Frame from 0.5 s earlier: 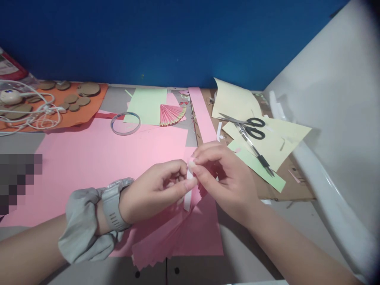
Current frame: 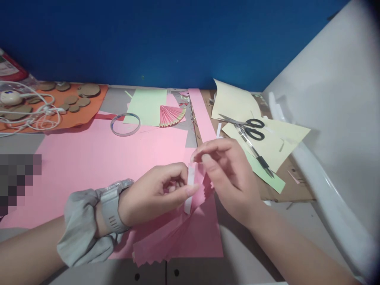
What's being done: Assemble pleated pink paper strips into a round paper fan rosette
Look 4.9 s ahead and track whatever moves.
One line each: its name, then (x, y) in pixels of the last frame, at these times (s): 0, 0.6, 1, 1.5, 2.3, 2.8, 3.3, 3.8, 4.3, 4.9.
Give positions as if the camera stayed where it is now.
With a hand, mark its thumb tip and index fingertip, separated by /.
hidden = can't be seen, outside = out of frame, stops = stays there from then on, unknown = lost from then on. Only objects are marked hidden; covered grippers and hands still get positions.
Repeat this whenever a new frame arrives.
pleated pink paper fan with yellow-green edge: (179, 218) (191, 223) (193, 221) (199, 227) (192, 232) (172, 220) (175, 214) (179, 209) (183, 201) (190, 188)
white tape backing strip: (190, 190) (190, 193) (189, 193) (192, 202) (185, 201) (176, 195) (178, 185) (183, 180) (187, 173) (205, 161)
left hand: (197, 186)/(183, 193) (193, 180)/(183, 190) (192, 178)/(179, 190) (192, 182)/(179, 190) (182, 165)/(175, 193) (185, 167)/(173, 190) (188, 181)/(172, 191) (186, 192)/(169, 202) (190, 198)/(175, 197) (191, 204)/(180, 194)
right hand: (207, 158)/(203, 153) (193, 163)/(193, 174) (193, 165)/(193, 176) (188, 172)/(188, 184) (187, 168)/(191, 183) (187, 166)/(190, 179) (191, 160)/(196, 174) (196, 155)/(200, 171) (199, 151)/(203, 166) (222, 141)/(215, 151)

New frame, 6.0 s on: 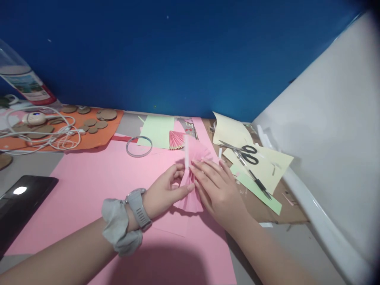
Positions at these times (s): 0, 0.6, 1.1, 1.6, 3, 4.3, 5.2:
pleated pink paper fan with yellow-green edge: (191, 174) (190, 170) (190, 175) (194, 167) (197, 171) (206, 168) (190, 165)
white tape backing strip: (186, 152) (185, 157) (191, 162) (197, 174) (200, 181) (221, 167) hidden
left hand: (195, 183)/(193, 170) (191, 180)/(189, 175) (190, 183)/(189, 178) (191, 187)/(197, 183) (196, 188)/(199, 184) (195, 188)/(197, 184) (181, 163)/(186, 161)
right hand: (199, 182)/(190, 168) (196, 183)/(188, 169) (199, 182)/(192, 174) (206, 185)/(198, 180) (207, 187)/(200, 184) (226, 170)/(221, 172) (204, 179)/(197, 176)

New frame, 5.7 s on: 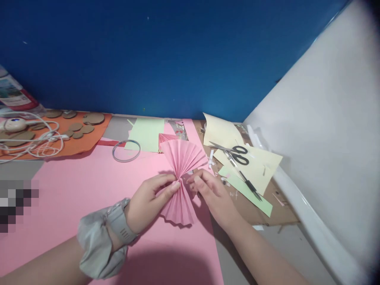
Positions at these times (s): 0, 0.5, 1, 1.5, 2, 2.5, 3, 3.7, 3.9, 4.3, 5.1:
pleated pink paper fan with yellow-green edge: (180, 179) (187, 182) (187, 187) (182, 195) (190, 196) (184, 184) (195, 201) (191, 198) (190, 199) (189, 202) (188, 199)
left hand: (180, 184)/(184, 188) (189, 199)/(188, 190) (188, 191)/(197, 195) (183, 190)/(181, 202) (187, 195)/(185, 202) (186, 192)/(181, 191) (189, 206)/(194, 206) (183, 191)/(184, 195) (184, 191)/(184, 196) (182, 190)/(183, 194) (181, 189)/(181, 194)
right hand: (195, 177)/(191, 184) (187, 182)/(192, 190) (189, 180)/(190, 188) (185, 190)/(182, 187) (187, 192)/(184, 187) (204, 174)/(192, 167) (231, 158)/(195, 161) (222, 178)/(205, 164) (204, 187)/(204, 161) (208, 171)/(202, 174) (215, 165)/(212, 174)

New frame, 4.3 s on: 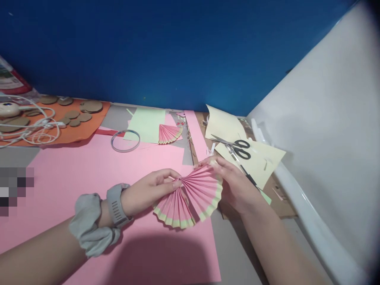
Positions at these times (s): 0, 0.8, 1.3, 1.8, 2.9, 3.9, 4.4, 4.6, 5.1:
pleated pink paper fan with yellow-green edge: (189, 193) (189, 190) (180, 169) (188, 187) (188, 192) (184, 183) (183, 181) (186, 188) (186, 209)
left hand: (183, 181)/(183, 185) (181, 180)/(182, 185) (175, 166)/(178, 174) (184, 188)/(190, 176) (182, 185)/(194, 177) (178, 174)/(188, 167) (179, 175)/(189, 169) (183, 186)/(190, 183) (199, 192)/(198, 199)
right hand: (210, 162)/(204, 165) (218, 156)/(214, 166) (195, 197)/(214, 141) (201, 177)/(192, 154) (202, 225)/(192, 154) (209, 229)/(213, 141) (208, 203)/(216, 139) (222, 177)/(213, 139) (218, 166)/(196, 147)

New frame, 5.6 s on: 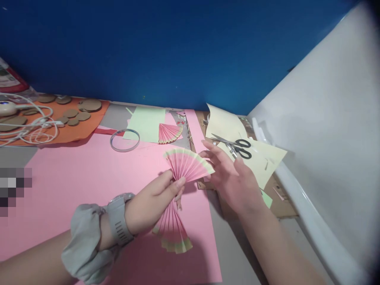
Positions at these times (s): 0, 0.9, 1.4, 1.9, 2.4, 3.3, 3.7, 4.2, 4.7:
pleated pink paper fan with yellow-green edge: (179, 192) (179, 202) (181, 209) (177, 217) (173, 224) (169, 219) (178, 210) (181, 188) (175, 180)
left hand: (185, 178)/(180, 196) (189, 185)/(190, 214) (197, 202)/(186, 219) (196, 201)/(188, 211) (193, 188)/(194, 193) (190, 184)/(192, 195) (186, 180)/(193, 192) (180, 170)/(186, 181) (171, 159)/(179, 164)
right hand: (227, 154)/(203, 146) (196, 171)/(194, 174) (191, 175)/(181, 163) (196, 180)/(192, 162) (191, 180)/(188, 167) (195, 174)/(199, 181) (208, 162)/(211, 171) (215, 163)/(217, 166) (207, 169)/(206, 171)

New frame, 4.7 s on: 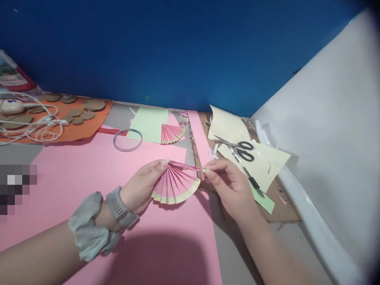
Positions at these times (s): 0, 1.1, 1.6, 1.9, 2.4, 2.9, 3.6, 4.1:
pleated pink paper fan with yellow-green edge: (177, 180) (177, 183) (176, 183) (174, 181) (170, 178) (167, 175) (151, 173) (178, 194)
left hand: (173, 160)/(180, 165) (176, 163)/(184, 167) (175, 165)/(182, 168) (172, 162)/(178, 168) (168, 159)/(177, 163) (161, 157)/(170, 157) (153, 151)/(154, 161) (177, 170)/(195, 177)
right hand: (209, 171)/(208, 172) (204, 173)/(203, 175) (201, 174)/(201, 177) (198, 177)/(198, 178) (194, 179)/(189, 174) (187, 186)/(182, 173) (168, 209)/(155, 191) (180, 194)/(176, 190)

